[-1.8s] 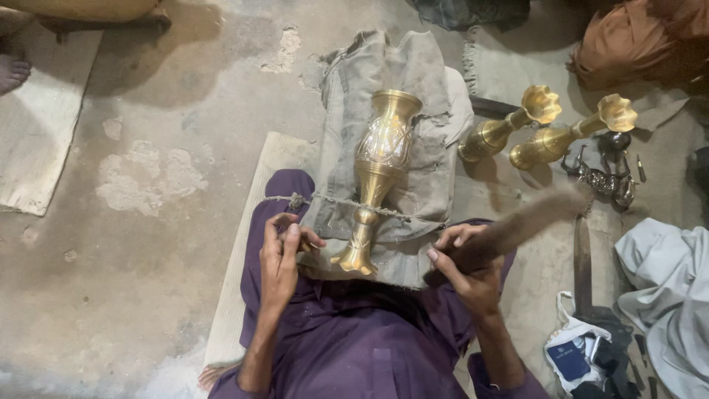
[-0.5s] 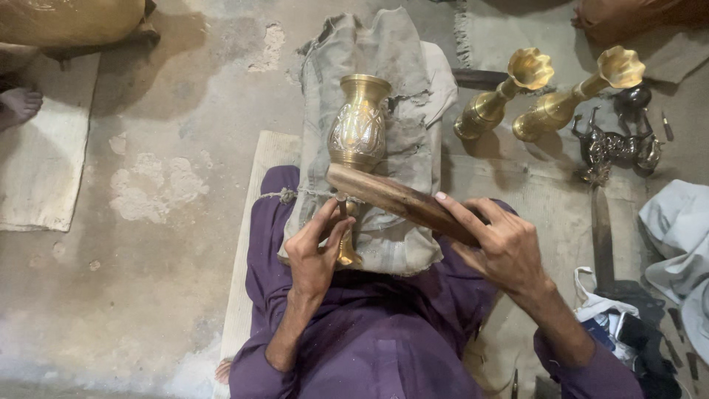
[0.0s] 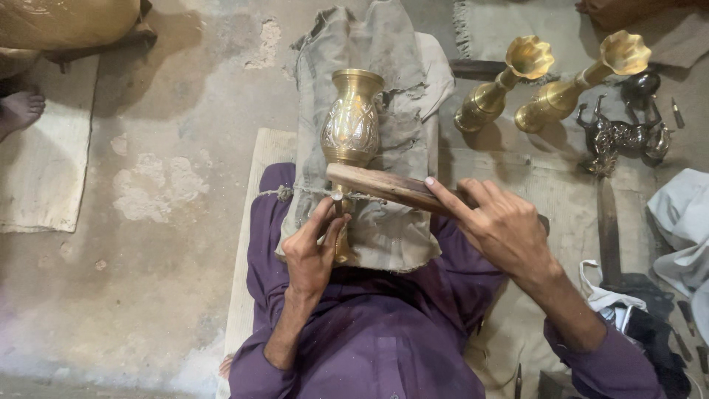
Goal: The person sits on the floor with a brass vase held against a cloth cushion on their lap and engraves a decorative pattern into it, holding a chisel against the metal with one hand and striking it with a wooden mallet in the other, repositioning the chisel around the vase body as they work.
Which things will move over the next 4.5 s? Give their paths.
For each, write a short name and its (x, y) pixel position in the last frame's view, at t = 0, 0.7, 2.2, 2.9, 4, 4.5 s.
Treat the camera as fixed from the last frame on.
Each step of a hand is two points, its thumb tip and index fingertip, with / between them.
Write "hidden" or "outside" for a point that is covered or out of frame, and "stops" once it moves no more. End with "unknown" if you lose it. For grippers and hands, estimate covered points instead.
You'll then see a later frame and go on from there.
wooden mallet stick: (432, 197) (449, 206) (459, 202) (456, 201) (458, 197) (464, 191)
left hand: (342, 219)/(330, 195) (342, 219)/(329, 196) (345, 223)/(335, 196) (348, 223)/(338, 193) (350, 219)/(343, 186) (347, 218)/(330, 192)
right hand: (459, 217)/(432, 179) (476, 215)/(440, 177) (487, 209)/(449, 176) (480, 215)/(450, 171) (483, 208)/(454, 170) (491, 201)/(444, 161)

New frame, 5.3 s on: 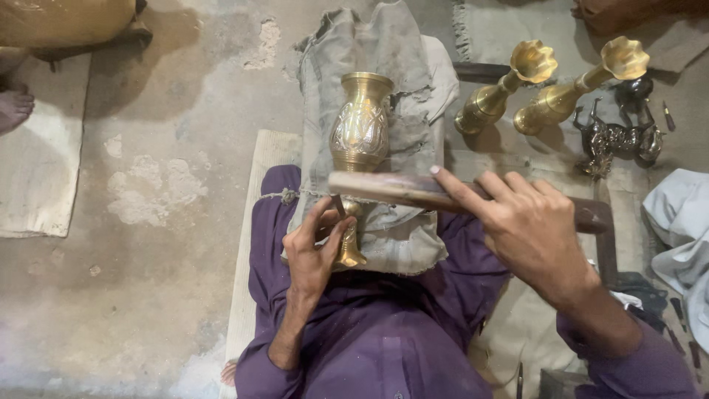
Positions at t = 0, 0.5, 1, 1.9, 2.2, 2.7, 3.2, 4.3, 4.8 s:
wooden mallet stick: (465, 197) (454, 197) (463, 205) (459, 200) (471, 206) (438, 182) (455, 177) (465, 194) (465, 197)
small metal chisel: (339, 207) (358, 204) (354, 207) (359, 204) (332, 197) (360, 199) stops
left hand: (348, 222)/(332, 195) (355, 223)/(354, 193) (353, 223)/(354, 194) (353, 226)/(352, 194) (340, 218)/(329, 183) (354, 225)/(356, 190) (357, 225)/(358, 189) stops
right hand: (488, 206)/(442, 163) (472, 216)/(448, 173) (490, 221)/(460, 179) (484, 222)/(463, 176) (467, 239)/(470, 204) (438, 232)/(448, 190) (465, 224)/(459, 164) (485, 217)/(461, 167) (485, 223)/(461, 171)

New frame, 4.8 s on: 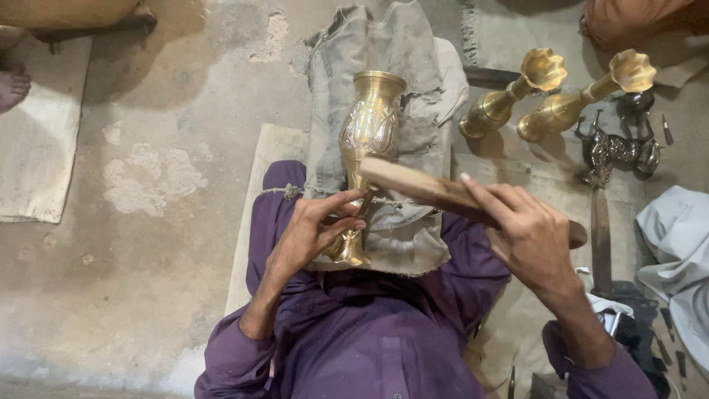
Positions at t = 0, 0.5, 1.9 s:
wooden mallet stick: (468, 201) (470, 203) (482, 189)
right hand: (486, 227)/(466, 174) (486, 230)/(470, 180) (490, 239)/(481, 182)

